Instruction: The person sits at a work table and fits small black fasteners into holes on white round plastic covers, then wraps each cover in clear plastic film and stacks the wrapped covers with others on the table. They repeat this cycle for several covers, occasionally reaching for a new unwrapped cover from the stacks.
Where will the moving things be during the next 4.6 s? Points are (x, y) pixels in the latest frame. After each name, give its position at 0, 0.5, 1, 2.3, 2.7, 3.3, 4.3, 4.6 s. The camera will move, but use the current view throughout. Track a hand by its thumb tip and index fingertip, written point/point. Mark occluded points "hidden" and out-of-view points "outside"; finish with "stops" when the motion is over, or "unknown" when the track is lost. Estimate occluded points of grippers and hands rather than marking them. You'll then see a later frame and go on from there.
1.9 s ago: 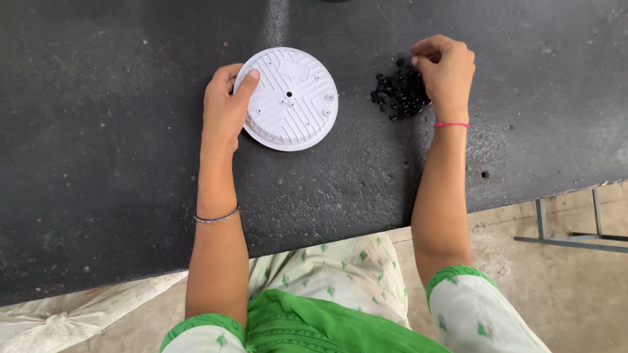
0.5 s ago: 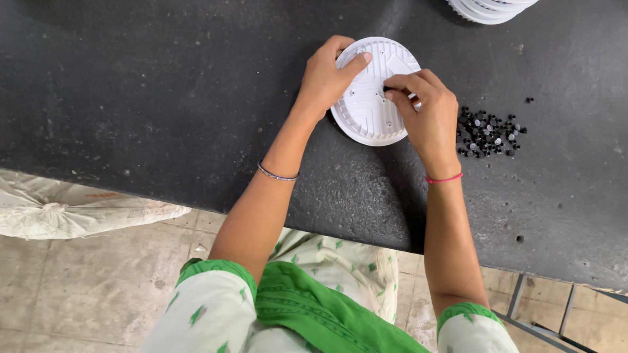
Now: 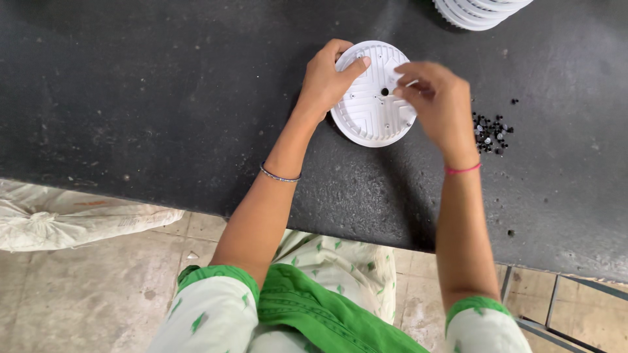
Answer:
white round plastic cover: (375, 94) (373, 95) (371, 95) outside outside outside hidden hidden
white round plastic cover: hidden outside outside outside outside outside (396, 109) (399, 115)
clear plastic bag: hidden outside outside outside outside outside (392, 108) (397, 114)
left hand: (366, 61)/(354, 51) (365, 62)/(355, 51) (363, 63)/(355, 48) outside unknown
right hand: (396, 92)/(400, 69) (384, 97)/(384, 38) (380, 100)/(382, 37) (427, 77)/(430, 65) (426, 75)/(426, 68) (429, 73)/(428, 71) (427, 77)/(420, 71) (423, 78)/(412, 75)

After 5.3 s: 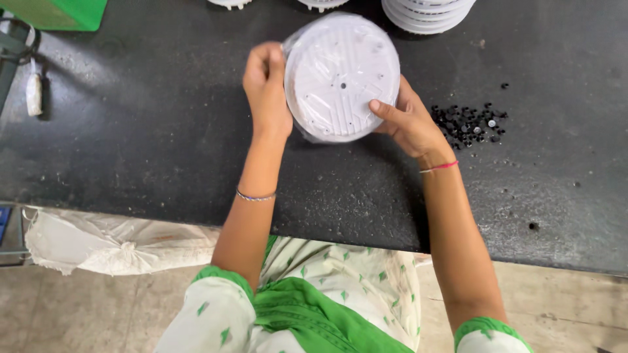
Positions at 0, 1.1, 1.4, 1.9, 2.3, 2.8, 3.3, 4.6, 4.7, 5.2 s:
white round plastic cover: (342, 78) (341, 103) (344, 96) (363, 95) (363, 97) (353, 101) (360, 105) (380, 67) (382, 66) (374, 73)
white round plastic cover: hidden hidden hidden (345, 89) (347, 89) (337, 91) (343, 105) (361, 64) (362, 66) (356, 71)
clear plastic bag: (341, 78) (332, 105) (336, 98) (353, 97) (353, 97) (345, 100) (353, 109) (372, 68) (374, 67) (366, 73)
left hand: (283, 53)/(285, 48) (357, 100)/(357, 91) (343, 66)/(335, 67) (355, 87)/(359, 65) (364, 97)/(364, 80) (350, 99)/(344, 96) (342, 77)/(334, 76) (350, 72)/(347, 66) (344, 75)/(342, 58) (347, 90)/(343, 60)
right hand: (374, 106)/(375, 73) (362, 119)/(364, 76) (358, 124)/(370, 62) (369, 101)/(376, 67) (374, 95)/(376, 90) (367, 102)/(370, 99) (384, 89)/(389, 86) (392, 82)/(391, 75) (394, 80)/(395, 62) (400, 78)/(393, 57)

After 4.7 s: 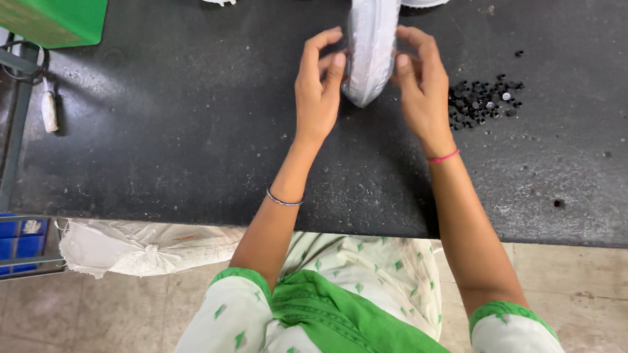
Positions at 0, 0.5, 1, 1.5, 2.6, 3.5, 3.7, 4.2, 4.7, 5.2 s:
white round plastic cover: (381, 45) (373, 54) (382, 37) (385, 45) (380, 59) (379, 64) (384, 62) (375, 63) (367, 63) (361, 72)
white round plastic cover: (361, 47) (354, 54) (361, 37) (367, 42) (361, 57) (360, 59) (364, 58) (352, 59) (344, 61) (343, 73)
clear plastic bag: (372, 47) (364, 55) (372, 41) (376, 45) (370, 59) (370, 64) (374, 62) (367, 63) (361, 64) (354, 73)
left hand: (342, 59)/(339, 42) (347, 74)/(340, 43) (362, 68)/(362, 47) (357, 57)/(354, 54) (364, 69)/(367, 51) (363, 61)/(366, 34) (373, 62)/(374, 34) (354, 66)/(359, 35) (351, 78)/(350, 46) (354, 41)/(347, 43)
right hand: (396, 59)/(396, 39) (401, 56)/(392, 34) (376, 74)/(381, 47) (390, 66)/(395, 62) (378, 75)/(381, 58) (375, 75)/(385, 45) (381, 69)/(385, 59) (400, 70)/(400, 72) (402, 58)/(401, 58) (352, 105)/(383, 45)

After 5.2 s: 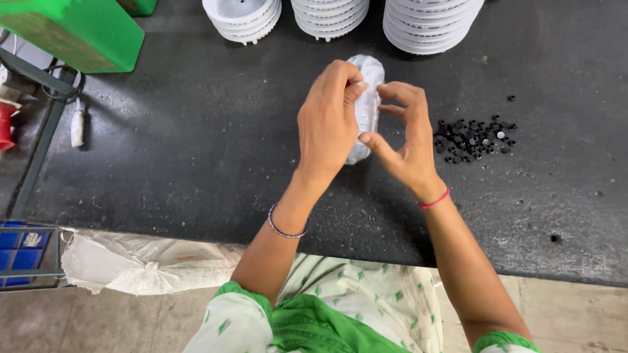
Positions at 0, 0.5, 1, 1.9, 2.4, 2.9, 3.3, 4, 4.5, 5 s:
white round plastic cover: (367, 108) (371, 125) (360, 123) (327, 136) (338, 136) (338, 136) (339, 134) (361, 125) (332, 136) (332, 136)
white round plastic cover: (351, 108) (357, 138) (346, 141) hidden hidden hidden hidden hidden hidden hidden
clear plastic bag: (361, 108) (369, 124) (364, 125) (338, 130) (345, 133) (362, 134) (367, 135) (292, 121) (260, 146) (260, 146)
left hand: (362, 81)/(356, 83) (404, 132)/(388, 98) (331, 109)/(329, 104) (374, 71)/(374, 59) (375, 77)/(373, 63) (281, 89)/(280, 84) (301, 90)/(298, 96) (236, 106)/(239, 104) (189, 99)/(194, 112) (293, 109)/(283, 104)
right hand: (358, 136)/(387, 86) (405, 104)/(400, 112) (396, 105)/(386, 114) (379, 114)/(382, 101) (378, 122)/(389, 117) (422, 95)/(412, 113) (404, 126)/(403, 119) (415, 143)/(411, 148) (419, 144)/(420, 143) (456, 127)/(463, 122)

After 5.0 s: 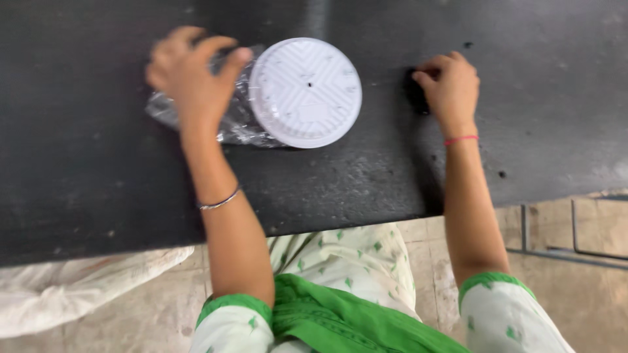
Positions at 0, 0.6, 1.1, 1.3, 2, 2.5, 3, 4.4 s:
small black fastener: hidden hidden (397, 61) (392, 51) (317, 78) stops
left hand: (246, 54)/(227, 46) (241, 74)/(237, 59) (243, 61)/(246, 67) (257, 65)/(249, 69) (258, 61)/(252, 60) (257, 62)/(251, 61) (256, 61)/(250, 62) (262, 58)/(263, 71)
right hand: (417, 75)/(423, 70) (411, 65)/(410, 57) (398, 64)/(403, 57) (390, 53)/(392, 43) (320, 82)/(314, 72) (318, 84)/(312, 75) (323, 70)/(309, 17) (364, 64)/(367, 42)

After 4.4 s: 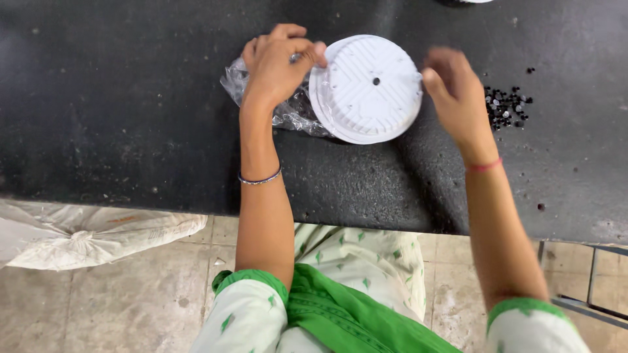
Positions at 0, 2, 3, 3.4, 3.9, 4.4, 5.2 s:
white round plastic cover: (371, 86) hidden hidden outside outside outside hidden
white round plastic cover: (359, 96) (359, 96) (397, 57) (376, 75) stops
small black fastener: hidden hidden hidden hidden hidden (465, 71) (454, 79)
left hand: (324, 51)/(320, 63) (294, 0)/outside (324, 17)/(360, 24) (358, 47)/(354, 31) stops
right hand: (422, 73)/(428, 52) (322, 20)/outside (448, 60)/(433, 52) (529, 59)/(534, 55) (510, 91)/(518, 87) (466, 76)/(475, 73) (459, 86)/(465, 75)

